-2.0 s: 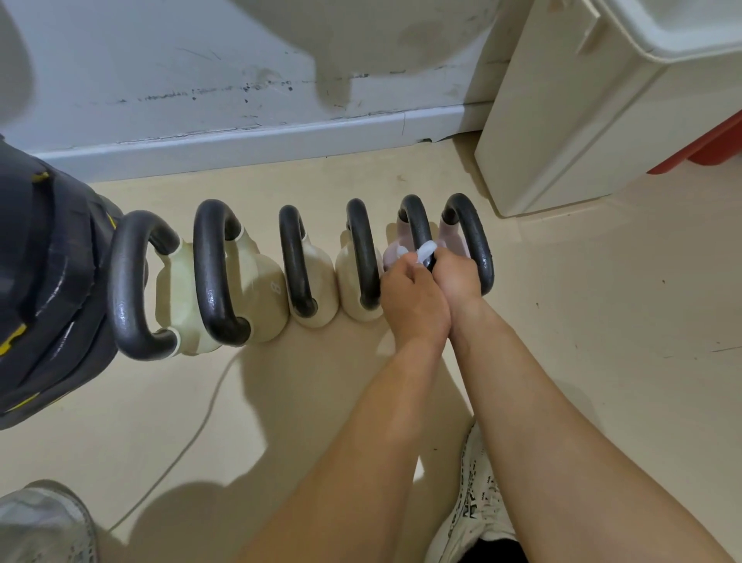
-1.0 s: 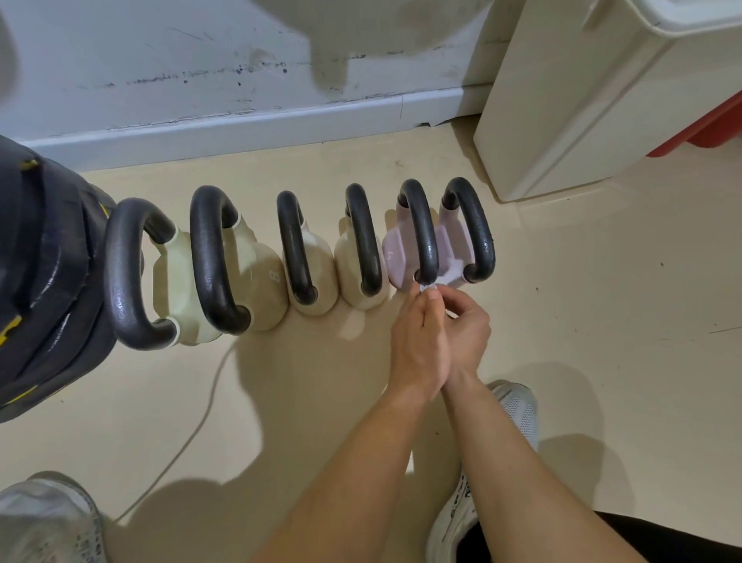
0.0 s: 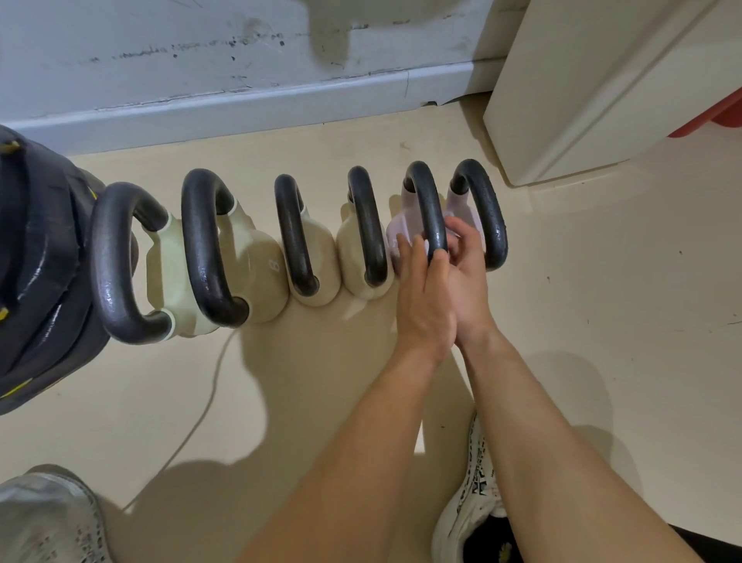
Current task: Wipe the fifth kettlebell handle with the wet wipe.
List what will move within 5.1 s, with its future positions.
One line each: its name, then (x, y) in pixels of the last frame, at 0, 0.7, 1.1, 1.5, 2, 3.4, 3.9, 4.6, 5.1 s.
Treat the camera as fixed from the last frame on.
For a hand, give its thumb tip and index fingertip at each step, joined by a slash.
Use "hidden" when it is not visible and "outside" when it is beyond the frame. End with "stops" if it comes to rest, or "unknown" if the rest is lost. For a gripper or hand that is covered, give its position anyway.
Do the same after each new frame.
white wet wipe: (424, 265) (430, 272) (426, 272) (430, 275) (433, 271) (433, 229) (410, 215) hidden hidden
left hand: (442, 249)/(459, 250) (423, 273)/(423, 270) (420, 279)/(411, 276) (435, 280)/(438, 272) (420, 275)/(427, 274) (422, 246)/(437, 240) unknown
right hand: (416, 249)/(441, 228) (448, 281)/(444, 267) (442, 281)/(447, 263) (447, 278)/(446, 268) (448, 277)/(446, 265) (444, 261)/(435, 233) (420, 253)/(410, 212) (405, 178)/(395, 169) (440, 109)/(403, 179)

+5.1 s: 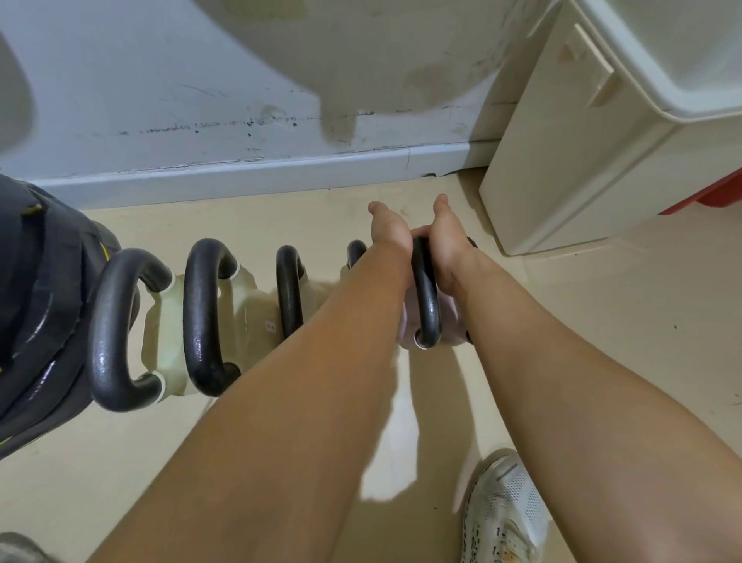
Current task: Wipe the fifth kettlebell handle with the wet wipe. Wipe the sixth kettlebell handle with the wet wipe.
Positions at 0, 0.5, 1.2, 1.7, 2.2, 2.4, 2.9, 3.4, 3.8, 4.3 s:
white wet wipe: hidden hidden (407, 221) (410, 224) (413, 295) (414, 254) (449, 324) (498, 269) (495, 289) (510, 307)
left hand: (393, 207)/(424, 242) (407, 195)/(434, 234) (398, 193)/(440, 217) (404, 216)/(440, 231) (409, 293)/(449, 302) (404, 250)/(452, 272) (437, 360)/(434, 349) (515, 306)/(498, 277) (473, 289)/(482, 284) (489, 308)/(488, 307)
right hand: (436, 193)/(401, 251) (433, 182)/(399, 239) (446, 191)/(398, 223) (423, 240)/(407, 237) (424, 338)/(424, 297) (410, 294)/(410, 262) (467, 331)/(468, 335) (538, 266)/(532, 257) (509, 290)/(504, 285) (517, 305)/(517, 311)

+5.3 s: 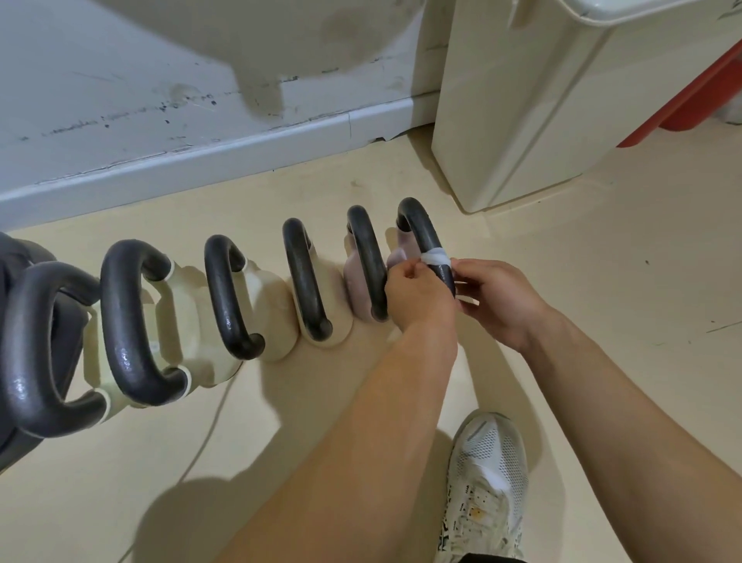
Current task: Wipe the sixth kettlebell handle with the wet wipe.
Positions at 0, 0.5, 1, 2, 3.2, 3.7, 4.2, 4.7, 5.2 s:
white wet wipe: (436, 258) (442, 263) (444, 268) (443, 318) (448, 286) (448, 277) (436, 260) (433, 247) (436, 239)
left hand: (419, 262)/(425, 253) (427, 267)/(435, 254) (434, 268)/(436, 261) (432, 317)/(429, 308) (436, 277)/(436, 285) (438, 261)/(435, 261) (441, 275)/(437, 261) (425, 262)/(429, 251) (440, 251)/(446, 257)
right hand: (448, 269)/(431, 276) (449, 250)/(445, 259) (448, 263)/(446, 266) (451, 311)/(445, 294) (453, 294)/(455, 286) (453, 288)/(448, 280) (448, 262)/(449, 260) (444, 259)/(441, 257) (451, 248)/(439, 266)

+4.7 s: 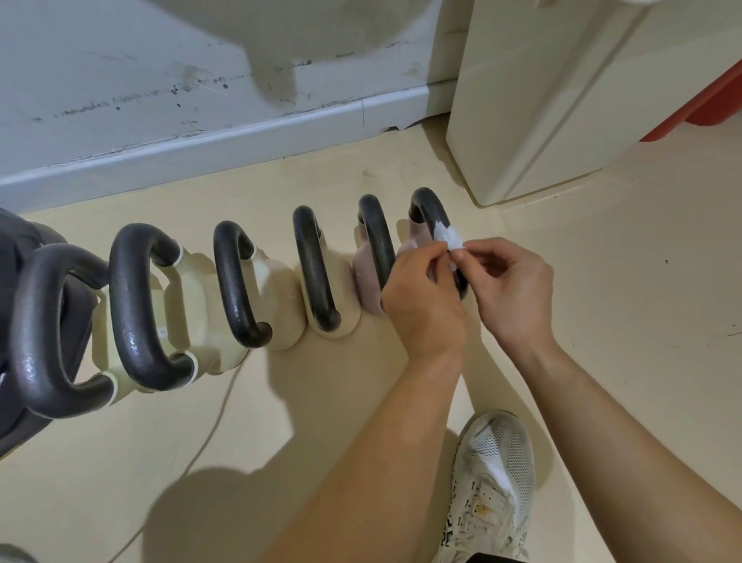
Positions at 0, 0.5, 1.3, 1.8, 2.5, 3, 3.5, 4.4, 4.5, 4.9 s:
white wet wipe: (448, 238) (451, 230) (413, 215) (411, 215) (410, 216) (442, 217) (422, 183) (455, 302) (473, 300) (562, 100)
left hand: (438, 253)/(442, 242) (454, 242)/(460, 249) (405, 201)/(426, 189) (411, 213)/(408, 198) (404, 209)/(414, 200) (434, 208)/(441, 206) (415, 180)/(416, 181) (417, 300)/(452, 299) (441, 298)/(477, 289) (503, 133)/(538, 73)
right hand: (458, 251)/(455, 249) (466, 240)/(452, 259) (436, 206)/(425, 196) (431, 216)/(418, 209) (420, 211)/(416, 214) (456, 228)/(441, 214) (434, 187)/(421, 183) (483, 327)/(471, 317) (479, 320)/(461, 288) (591, 134)/(563, 177)

